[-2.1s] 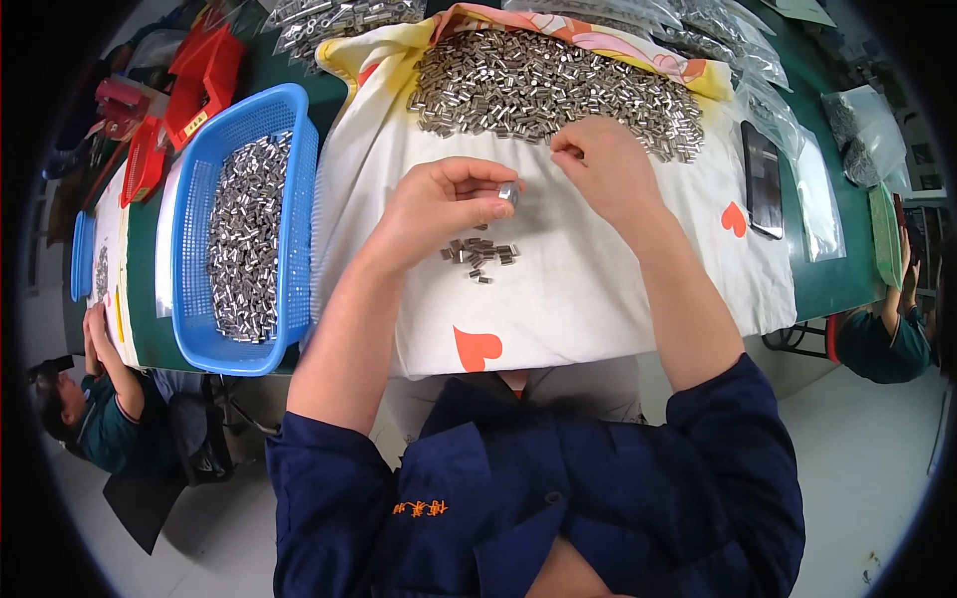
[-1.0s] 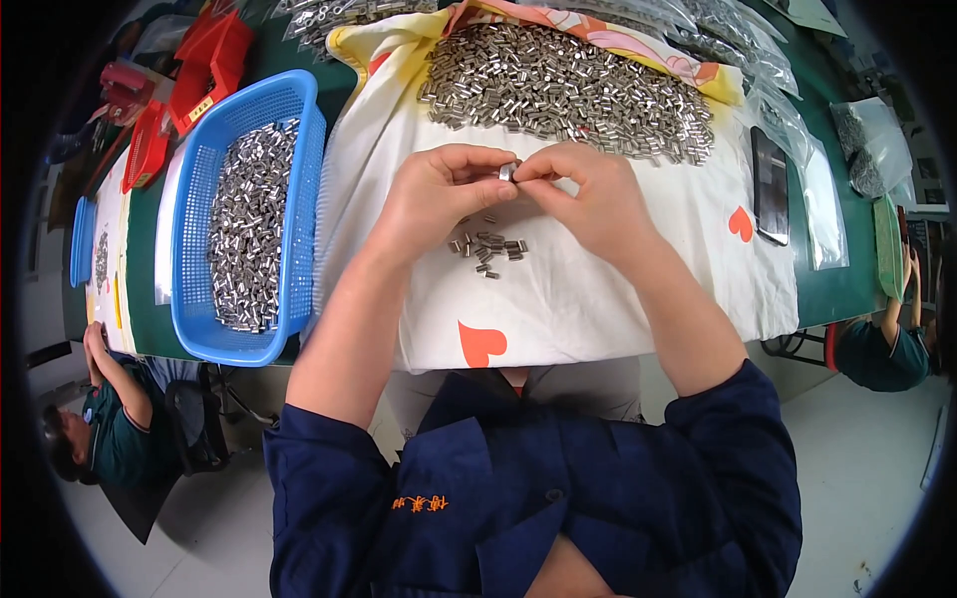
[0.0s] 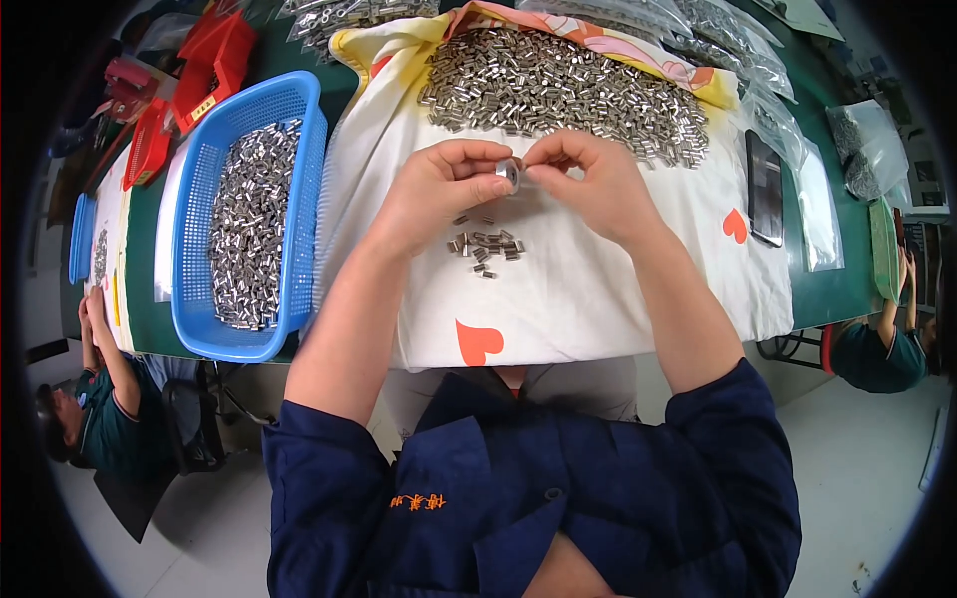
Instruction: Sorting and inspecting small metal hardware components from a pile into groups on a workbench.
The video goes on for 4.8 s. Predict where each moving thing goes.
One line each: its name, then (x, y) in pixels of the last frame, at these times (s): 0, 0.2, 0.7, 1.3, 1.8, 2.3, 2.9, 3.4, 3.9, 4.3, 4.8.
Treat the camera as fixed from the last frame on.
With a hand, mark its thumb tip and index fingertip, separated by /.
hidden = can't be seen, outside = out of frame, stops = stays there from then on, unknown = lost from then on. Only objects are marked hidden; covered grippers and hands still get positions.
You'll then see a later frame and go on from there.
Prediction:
round metal ring gauge: (508, 173) (510, 174) (510, 172) (519, 186) (513, 175) (508, 166) (519, 194) (501, 162) (498, 155) (492, 153) (501, 165)
small metal sleeve: hidden hidden hidden (544, 137) (531, 152) (515, 170) hidden hidden hidden hidden hidden
small metal sleeve: hidden hidden hidden hidden hidden hidden (512, 129) (518, 155) (519, 148) (521, 147) (508, 169)
left hand: (504, 182)/(507, 157) (505, 183)/(508, 160) (507, 181)/(510, 157) (516, 201)/(519, 176) (511, 191)/(516, 167) (507, 180)/(507, 156) (517, 208)/(522, 184) (495, 164)/(496, 145) (485, 159)/(491, 140) (485, 161)/(494, 138) (498, 179)/(499, 151)
right hand: (538, 173)/(535, 167) (532, 182)/(532, 172) (535, 182)/(533, 173) (542, 148)/(541, 138) (553, 154)/(553, 147) (527, 177)/(527, 167) (524, 133)/(524, 124) (529, 155)/(533, 156) (530, 154)/(533, 148) (536, 144)/(533, 142) (519, 176)/(519, 166)

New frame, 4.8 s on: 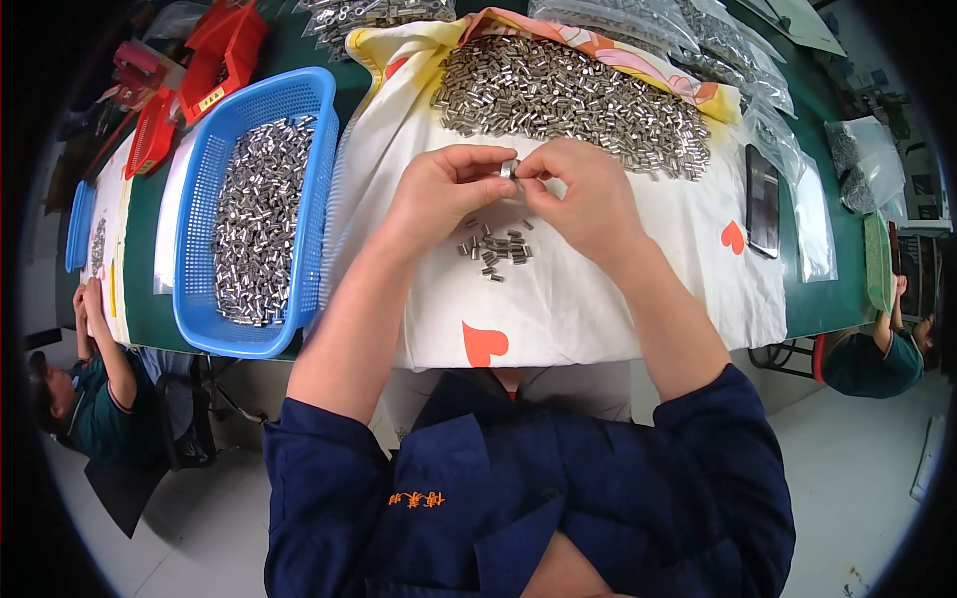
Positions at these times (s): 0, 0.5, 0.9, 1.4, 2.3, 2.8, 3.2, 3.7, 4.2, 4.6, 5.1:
round metal ring gauge: (510, 170) (520, 188) (510, 169) (508, 171) (516, 181) (514, 177) (517, 184) (522, 189) (511, 173) (511, 182) (520, 187)
small metal sleeve: hidden (555, 144) (525, 164) (515, 175) hidden hidden hidden hidden hidden hidden hidden
small metal sleeve: hidden hidden hidden hidden (546, 157) (522, 180) (526, 182) hidden hidden hidden hidden
left hand: (507, 184)/(508, 156) (516, 203)/(521, 176) (508, 179)/(509, 154) (507, 184)/(508, 157) (515, 194)/(518, 169) (512, 192)/(509, 167) (517, 200)/(520, 173) (521, 205)/(526, 178) (509, 185)/(510, 159) (512, 196)/(513, 170) (520, 203)/(525, 178)
right hand: (528, 182)/(529, 172) (553, 159)/(551, 149) (543, 164)/(541, 157) (533, 178)/(534, 169) (556, 160)/(558, 153) (532, 183)/(533, 176) (537, 191)/(535, 173) (566, 155)/(568, 149) (532, 182)/(530, 173) (536, 189)/(534, 176) (551, 155)/(549, 146)

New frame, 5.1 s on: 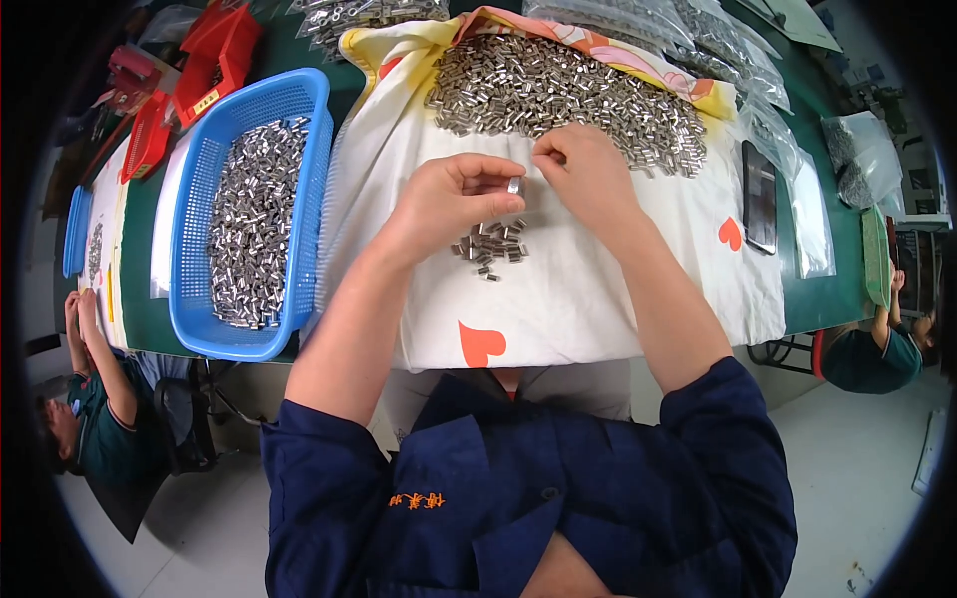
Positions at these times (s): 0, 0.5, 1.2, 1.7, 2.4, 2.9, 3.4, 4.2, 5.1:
round metal ring gauge: (514, 185) (514, 187) (509, 181) (507, 180) (505, 173) (503, 175) (519, 210) (499, 165) (528, 215)
small metal sleeve: hidden hidden hidden (552, 136) (513, 176) (511, 176) hidden hidden hidden
small metal sleeve: hidden hidden hidden hidden hidden hidden (511, 144) (509, 168) hidden
left hand: (515, 201)/(519, 176) (514, 202)/(519, 177) (509, 193)/(512, 168) (506, 192)/(509, 167) (506, 187)/(509, 163) (503, 186)/(506, 161) (517, 226)/(527, 201) (496, 175)/(500, 148) (519, 230)/(530, 199)
right hand: (546, 153)/(544, 144) (549, 155)/(545, 147) (556, 154)/(549, 151) (566, 142)/(557, 131) (529, 182)/(527, 169) (529, 184)/(532, 170) (521, 151)/(520, 139) (523, 175)/(518, 167) (540, 148)/(538, 141)

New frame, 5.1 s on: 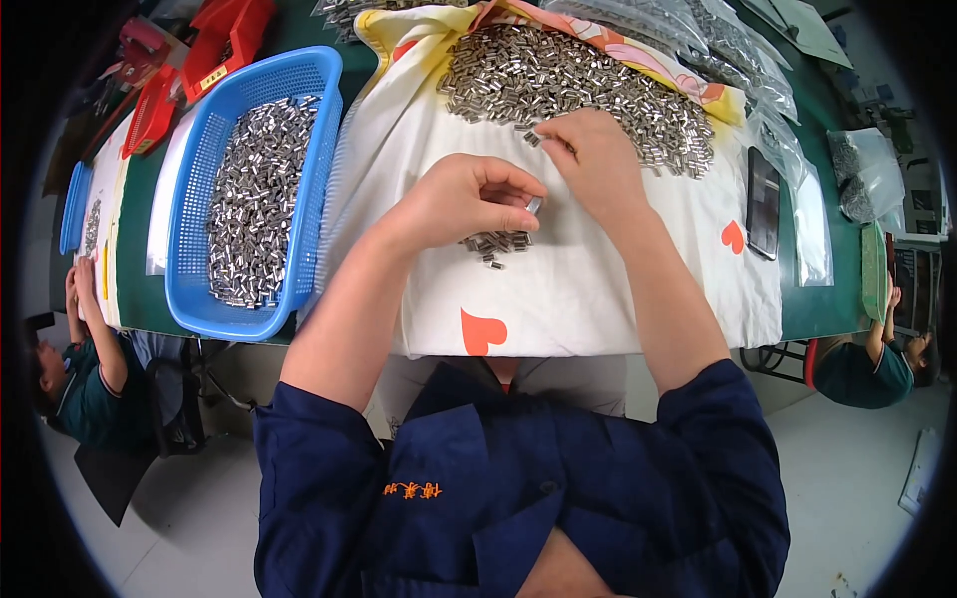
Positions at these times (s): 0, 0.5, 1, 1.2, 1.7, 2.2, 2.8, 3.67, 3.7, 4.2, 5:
round metal ring gauge: (534, 206) (513, 156) (514, 162) (520, 173) (514, 161) (509, 155) (523, 183) (509, 154) (509, 153) (507, 162) (515, 165)
small metal sleeve: (532, 138) (522, 159) (523, 166) hidden hidden hidden hidden hidden hidden hidden hidden
left hand: (525, 221)/(537, 191) (510, 167)/(511, 142) (512, 174)/(514, 149) (516, 184)/(519, 160) (512, 170)/(513, 149) (507, 165)/(509, 140) (520, 197)/(523, 174) (506, 162)/(508, 137) (506, 163)/(509, 137) (507, 174)/(508, 151) (513, 180)/(517, 156)
right hand: (549, 141)/(547, 134) (536, 166)/(534, 160) (533, 171)/(532, 157) (537, 162)/(536, 149) (537, 153)/(533, 146) (533, 166)/(528, 158) (546, 153)/(541, 139) (530, 165)/(527, 156) (529, 166)/(527, 158) (530, 175)/(530, 168) (546, 151)/(542, 146)

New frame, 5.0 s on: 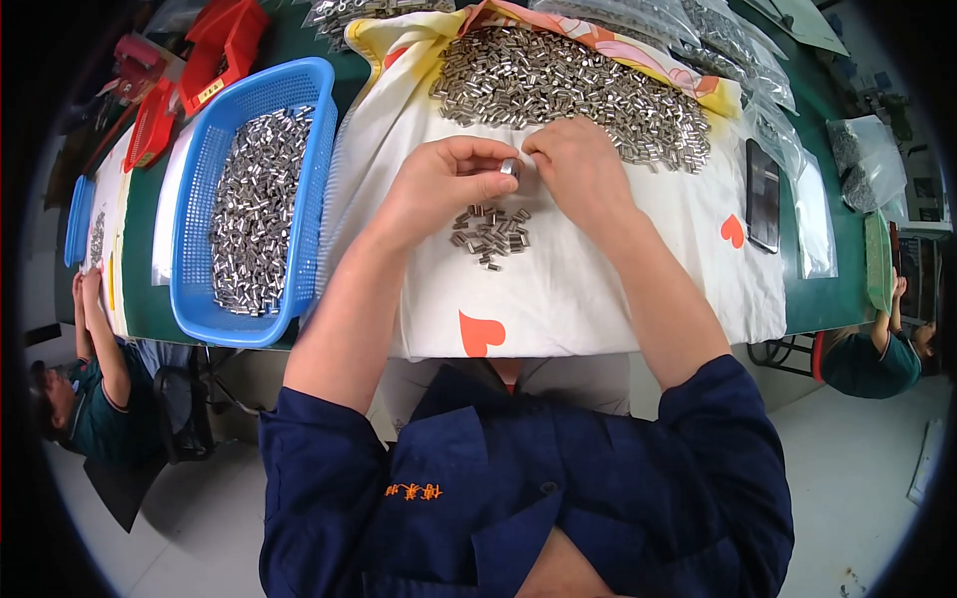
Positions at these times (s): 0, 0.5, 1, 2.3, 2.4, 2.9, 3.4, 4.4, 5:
round metal ring gauge: (510, 167) (505, 160) (513, 178) (499, 157) (499, 158) (527, 222) (507, 162) (523, 196) (525, 247)
small metal sleeve: hidden hidden hidden hidden hidden (562, 149) (520, 165) hidden hidden
left hand: (509, 183)/(512, 159) (502, 173)/(504, 148) (511, 194)/(515, 169) (496, 170)/(496, 145) (498, 169)/(500, 145) (520, 242)/(528, 214) (500, 171)/(505, 145) (522, 211)/(523, 186) (520, 264)/(529, 237)
right hand: (541, 152)/(537, 147) (525, 172)/(524, 160) (541, 160)/(534, 144) (520, 168)/(518, 158) (526, 168)/(524, 157) (568, 159)/(574, 150) (534, 172)/(531, 161) (553, 127)/(550, 109) (553, 103)/(551, 94)

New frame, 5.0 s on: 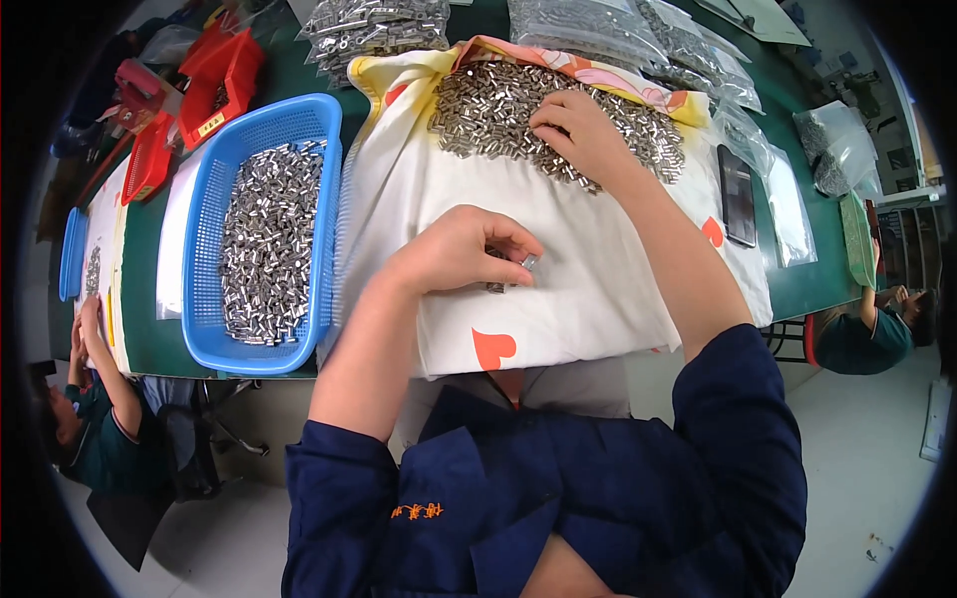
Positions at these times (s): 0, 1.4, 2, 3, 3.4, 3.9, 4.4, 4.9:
round metal ring gauge: (528, 265) (509, 255) (496, 202) (504, 192) (507, 201) (514, 226) (512, 214) (500, 186)
small metal sleeve: hidden hidden (546, 149) (512, 195) (514, 202) hidden hidden hidden
left hand: (525, 280)/(531, 256) (500, 265)/(513, 244) (490, 208)/(492, 182) (503, 204)/(505, 181) (508, 211)/(508, 189) (512, 241)/(520, 219) (511, 231)/(517, 207) (497, 196)/(499, 170)
right hand: (542, 130)/(539, 122) (566, 142)/(563, 137) (551, 153)/(554, 149) (528, 200)/(529, 194) (529, 207)/(527, 198) (517, 185)/(514, 175) (529, 179)/(521, 172) (520, 194)/(518, 184)

